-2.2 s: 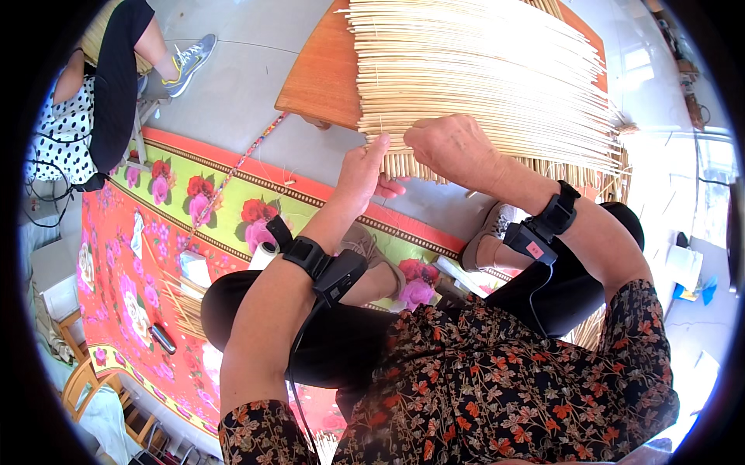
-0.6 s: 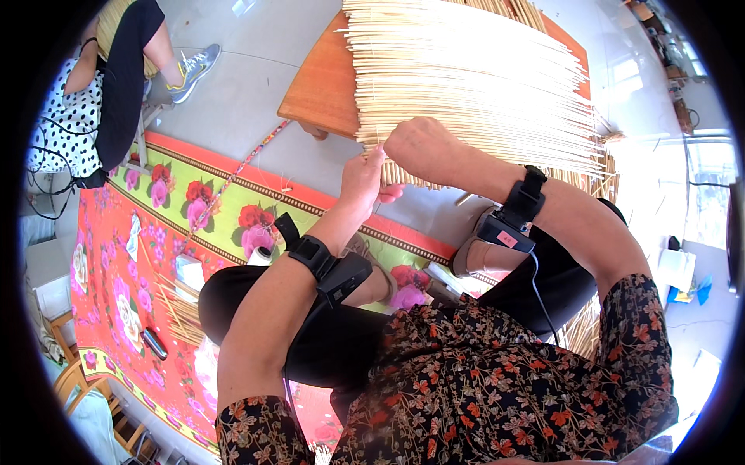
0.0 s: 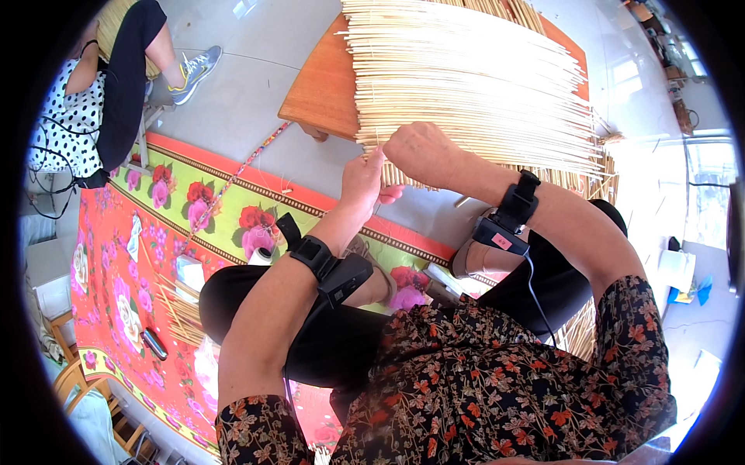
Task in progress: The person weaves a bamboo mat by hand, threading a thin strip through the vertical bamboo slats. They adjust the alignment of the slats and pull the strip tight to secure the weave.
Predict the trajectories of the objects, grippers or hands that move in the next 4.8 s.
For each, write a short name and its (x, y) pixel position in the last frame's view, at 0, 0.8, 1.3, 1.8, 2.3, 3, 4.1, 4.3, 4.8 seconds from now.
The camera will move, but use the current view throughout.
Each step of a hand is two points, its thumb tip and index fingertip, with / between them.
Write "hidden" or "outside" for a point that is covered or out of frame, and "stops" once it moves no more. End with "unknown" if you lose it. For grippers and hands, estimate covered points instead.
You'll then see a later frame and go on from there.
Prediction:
bamboo slat mat: (466, 91) (467, 92) (467, 92) (480, 95) (481, 105) (485, 98) (479, 128) (476, 129) (476, 146)
left hand: (380, 146)/(390, 165) (384, 143)/(395, 165) (384, 144)/(394, 167) (397, 165)/(409, 185) (410, 184)/(423, 207) (412, 193)/(419, 199) (410, 200)/(423, 214) (419, 198)/(429, 215) (415, 201)/(430, 224)

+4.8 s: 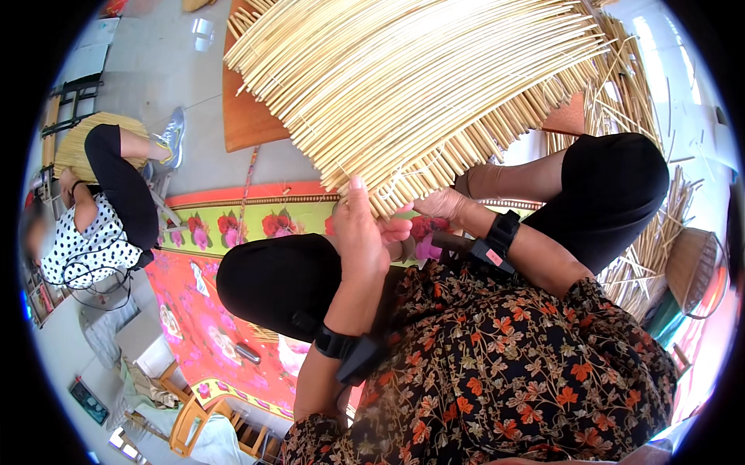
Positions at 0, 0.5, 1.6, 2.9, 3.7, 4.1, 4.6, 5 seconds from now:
bamboo slat mat: (405, 77) (407, 75) (406, 76) (407, 67) (409, 61) (412, 60) (413, 57) (411, 53)
left hand: (350, 178)/(389, 186) (354, 176)/(387, 183) (354, 174)/(387, 181) (360, 170)/(392, 175) (356, 163)/(389, 173) (357, 162)/(389, 170) (360, 160)/(391, 169) (346, 183)/(368, 182)
right hand: (389, 201)/(387, 194) (400, 197)/(392, 189) (392, 195)/(387, 179) (411, 149)/(396, 152) (398, 185)/(390, 169) (395, 182)/(393, 168) (400, 170)/(394, 161) (400, 177)/(397, 167)

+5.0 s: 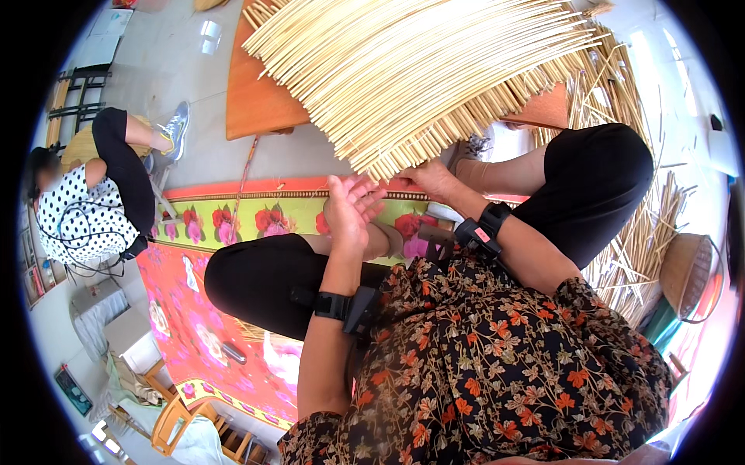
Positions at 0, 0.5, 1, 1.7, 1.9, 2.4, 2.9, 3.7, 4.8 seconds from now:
left hand: (342, 172)/(364, 175) (386, 170)/(387, 162) (388, 165)/(391, 162) (387, 167)/(388, 161) (386, 168)/(386, 163) (385, 167)/(383, 161) (383, 165)/(384, 159) stops

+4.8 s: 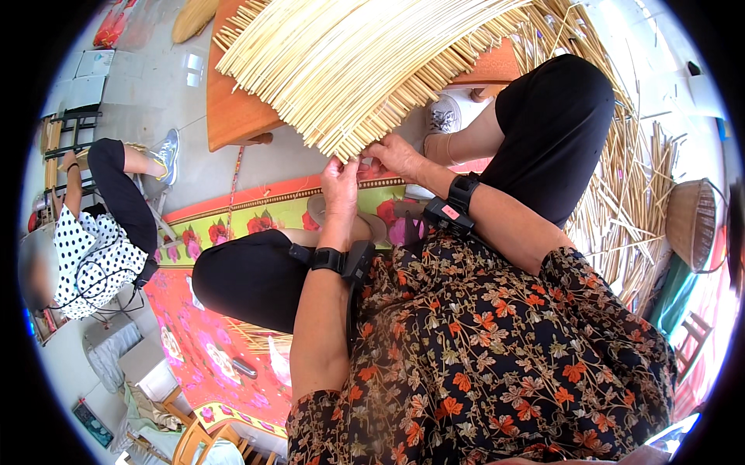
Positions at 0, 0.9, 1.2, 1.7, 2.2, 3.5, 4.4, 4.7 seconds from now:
thin white thread: (361, 159) (360, 162) (362, 163) (366, 164) (368, 162) (371, 158) (374, 158) (379, 159)
left hand: (356, 153)/(357, 150) (353, 156)/(353, 153) (351, 157)/(352, 152) (357, 161)/(357, 156) (360, 159)/(360, 154) (362, 156)/(362, 154) (361, 157)/(363, 155) (375, 160)/(374, 157)
right hand: (365, 153)/(359, 154) (361, 156)/(357, 159) (365, 151)/(360, 153) (362, 156)/(358, 157) (370, 155)/(366, 158) (376, 160)/(372, 158) (387, 156)/(385, 156) (380, 163)/(377, 160)

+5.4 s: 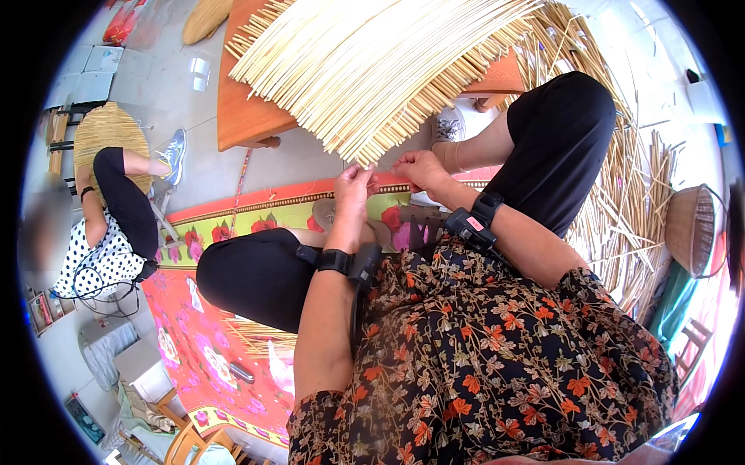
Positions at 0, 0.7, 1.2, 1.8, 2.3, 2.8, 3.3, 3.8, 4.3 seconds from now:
bamboo slat mat: (377, 52) (377, 52) (377, 52) (377, 52) (376, 55) (380, 66) (378, 62) (372, 66) (374, 67)
thin white thread: (383, 173) (383, 168) (390, 163) (389, 162) (396, 167) (402, 173) (398, 174) (399, 178) (402, 180)
left hand: (370, 165)/(372, 165) (376, 165)/(377, 164) (381, 166)/(382, 167) (360, 165)/(362, 166) (350, 150)/(362, 154) (347, 152)/(363, 156) (339, 150)/(360, 152) (327, 146)/(339, 140) (327, 149)/(340, 144)
right hand: (393, 169)/(394, 170) (390, 162)/(389, 161) (400, 155)/(403, 155) (403, 149)/(402, 152) (402, 156)/(402, 158) (398, 163)/(395, 159) (393, 168)/(392, 157) (392, 169)/(394, 168) (398, 172)/(401, 176)

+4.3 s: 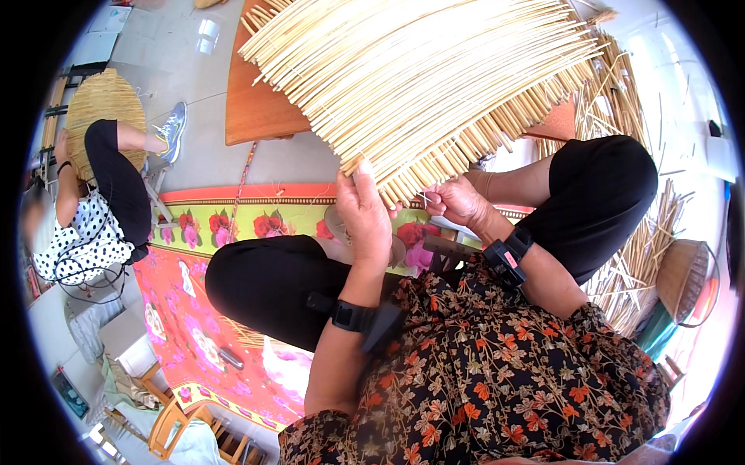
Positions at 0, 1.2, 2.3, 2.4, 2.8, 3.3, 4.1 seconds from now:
left hand: (359, 165)/(371, 159) (366, 168)/(383, 177) (366, 173)/(383, 176) (367, 173)/(380, 172) (367, 178)/(357, 164) (372, 188)/(367, 172) (370, 181)/(369, 174)

